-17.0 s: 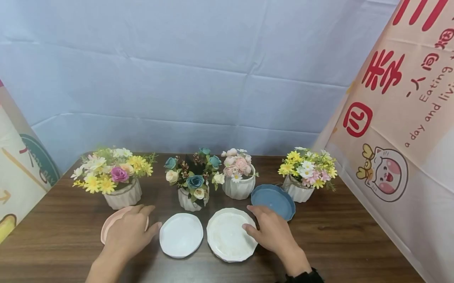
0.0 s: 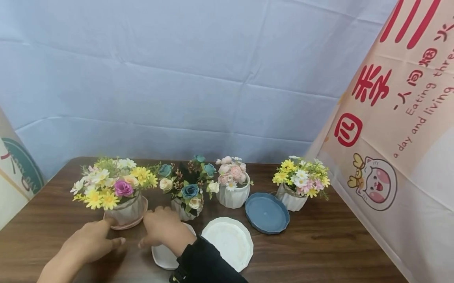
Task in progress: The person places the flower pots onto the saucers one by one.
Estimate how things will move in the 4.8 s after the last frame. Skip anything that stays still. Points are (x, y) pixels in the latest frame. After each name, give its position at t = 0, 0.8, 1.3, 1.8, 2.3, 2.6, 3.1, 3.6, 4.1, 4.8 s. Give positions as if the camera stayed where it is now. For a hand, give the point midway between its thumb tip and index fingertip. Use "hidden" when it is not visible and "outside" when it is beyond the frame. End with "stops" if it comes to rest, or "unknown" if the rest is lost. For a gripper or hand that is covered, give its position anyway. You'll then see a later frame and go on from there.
small white saucer: (174, 248) (174, 248) (174, 248) (174, 248) (174, 248) (174, 246) (174, 246) (174, 248) (171, 244) (160, 235)
left hand: (129, 232) (151, 234) (160, 235) (164, 233) unknown
right hand: (149, 232) (169, 233) (186, 227) (199, 227) (202, 215) (198, 204) (190, 200) (191, 204) stops

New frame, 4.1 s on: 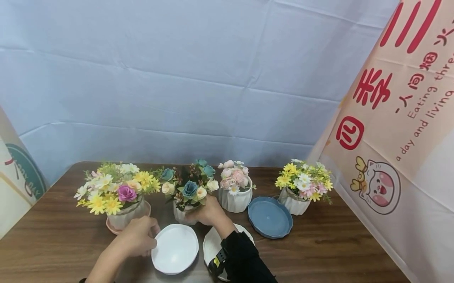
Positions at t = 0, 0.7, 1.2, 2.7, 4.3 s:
small white saucer: (175, 249) (163, 240) stops
left hand: (160, 240) (148, 236) stops
right hand: (192, 210) (194, 211) (193, 209) (191, 197) (188, 198)

